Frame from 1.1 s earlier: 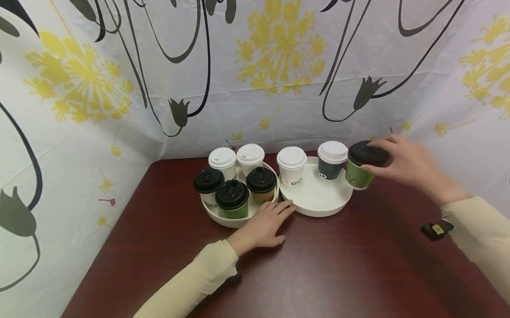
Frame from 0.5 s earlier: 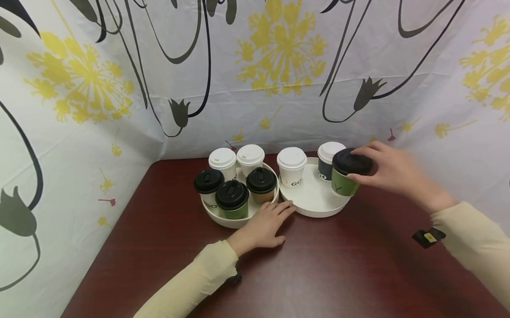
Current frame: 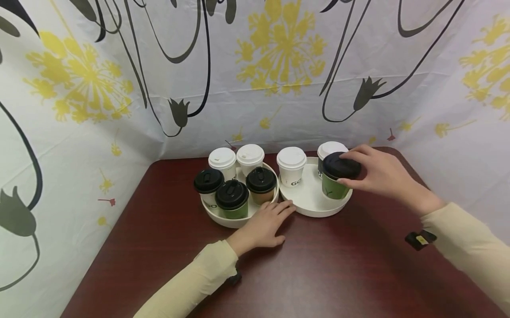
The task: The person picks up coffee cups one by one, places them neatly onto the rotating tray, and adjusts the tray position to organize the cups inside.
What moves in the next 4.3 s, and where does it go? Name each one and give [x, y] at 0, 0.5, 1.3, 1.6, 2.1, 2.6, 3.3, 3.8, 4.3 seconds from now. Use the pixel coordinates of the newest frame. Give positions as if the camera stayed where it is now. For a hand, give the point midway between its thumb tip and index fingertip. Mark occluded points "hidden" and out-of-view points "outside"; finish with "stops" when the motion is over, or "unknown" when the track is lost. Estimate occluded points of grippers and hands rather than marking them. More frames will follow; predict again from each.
green paper coffee cup with black lid: [338, 176] [329, 183] [326, 190] stops
right hand: [345, 171] [337, 178] [334, 185] stops

